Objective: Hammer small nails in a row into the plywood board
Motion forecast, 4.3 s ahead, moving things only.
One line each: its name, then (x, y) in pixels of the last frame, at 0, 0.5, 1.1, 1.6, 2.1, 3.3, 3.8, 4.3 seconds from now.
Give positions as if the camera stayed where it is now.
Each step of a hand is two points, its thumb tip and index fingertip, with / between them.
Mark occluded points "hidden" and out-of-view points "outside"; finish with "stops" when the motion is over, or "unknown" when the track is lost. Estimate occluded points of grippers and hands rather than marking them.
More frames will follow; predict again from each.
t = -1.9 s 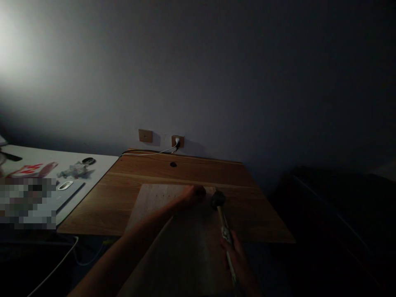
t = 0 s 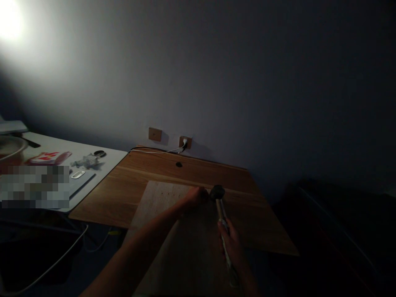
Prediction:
left hand: (205, 201)/(207, 200) (206, 201)/(207, 200) (185, 207)/(187, 205) (193, 198)/(200, 197) (196, 197)/(200, 197) (198, 199)/(203, 192) (177, 204)/(182, 205) (180, 207)/(184, 206)

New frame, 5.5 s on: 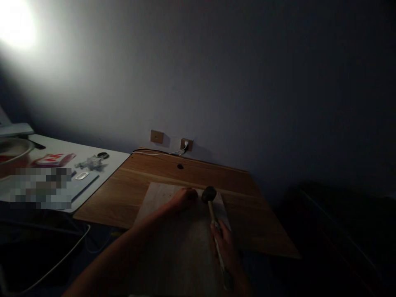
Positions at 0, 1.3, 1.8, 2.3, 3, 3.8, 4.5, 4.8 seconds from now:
rubber mallet with wooden handle: (215, 225) (209, 224) (209, 224) (204, 221) (199, 221) (205, 220) stops
left hand: (192, 200)/(195, 200) (183, 208)/(184, 211) (184, 198)/(188, 199) (186, 198)/(190, 196) (189, 200)/(191, 191) (193, 219)/(196, 217) (178, 197)/(184, 198) (178, 197)/(182, 199)
right hand: (210, 222)/(210, 225) (205, 221)/(205, 223) (205, 222)/(206, 229) (200, 218)/(202, 218) (195, 219)/(198, 216) (200, 218)/(202, 217) (202, 218)/(203, 225) (200, 219)/(201, 224)

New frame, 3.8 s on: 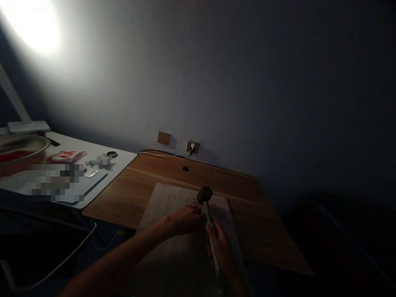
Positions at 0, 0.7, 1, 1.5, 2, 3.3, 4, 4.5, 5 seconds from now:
rubber mallet with wooden handle: (210, 225) (211, 226) (210, 226) (201, 222) (200, 223) (199, 222) (193, 224) stops
left hand: (198, 223)/(201, 221) (183, 200)/(189, 201) (183, 199)/(187, 201) (184, 200)/(189, 195) (184, 200)/(187, 194) (176, 199)/(182, 197) (177, 199)/(183, 195) (177, 201)/(182, 189) (178, 199)/(183, 189)
right hand: (206, 222)/(207, 221) (208, 222)/(208, 230) (206, 223)/(206, 228) (197, 219)/(197, 221) (196, 220)/(198, 219) (195, 220)/(196, 226) (190, 223)/(191, 230) (186, 226)/(188, 228) (187, 225)/(188, 229)

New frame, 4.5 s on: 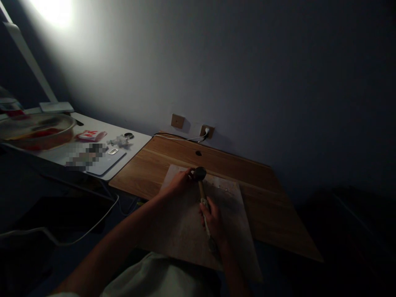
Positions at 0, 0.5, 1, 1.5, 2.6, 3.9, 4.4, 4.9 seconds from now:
rubber mallet with wooden handle: (204, 202) (204, 202) (211, 201) hidden (210, 201) (200, 198) (199, 198) (217, 199)
left hand: (190, 181)/(195, 171) (191, 180)/(196, 171) (194, 185)/(198, 181) (201, 206)/(201, 207) (188, 176)/(191, 176) (187, 178)/(191, 170) (186, 178)/(190, 171) (197, 203)/(202, 201)
right hand: (200, 203)/(201, 205) (200, 202)/(201, 206) (207, 198)/(207, 205) unknown

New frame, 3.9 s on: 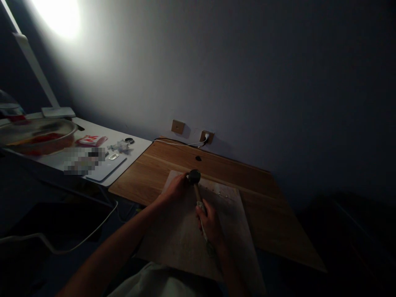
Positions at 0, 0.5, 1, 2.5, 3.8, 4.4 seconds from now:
rubber mallet with wooden handle: (200, 205) (200, 205) (217, 206) (194, 203) (202, 218) (202, 218)
plywood board: (199, 222) (199, 222) (199, 222) (199, 222) (199, 222) (221, 221)
left hand: (187, 183)/(191, 176) (186, 184)/(190, 176) (197, 210)/(202, 207) (179, 183)/(184, 172) (169, 193)/(172, 186) (187, 216)/(192, 206)
right hand: (196, 205)/(196, 205) (196, 206)/(197, 207) (213, 204)/(213, 211) (189, 203)/(190, 207) (216, 236)/(216, 230) (259, 242)/(257, 234)

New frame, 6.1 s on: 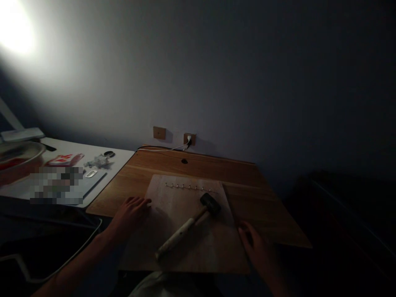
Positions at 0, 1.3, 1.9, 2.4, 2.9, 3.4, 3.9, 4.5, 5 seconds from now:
left hand: (149, 208)/(153, 204) (171, 181)/(170, 180) (169, 173)/(168, 177) (174, 187)/(176, 186) (173, 188)/(177, 187) (174, 174)/(176, 180) (181, 187)/(183, 187) (181, 179)/(187, 183) (184, 186)/(181, 193)
right hand: (240, 228)/(238, 223) (200, 183)/(201, 180) (201, 178)/(200, 176) (193, 184)/(194, 180) (192, 181)/(194, 178) (186, 182)/(187, 179) (196, 174)/(196, 179) (170, 179)/(173, 185) (180, 179)/(179, 181)

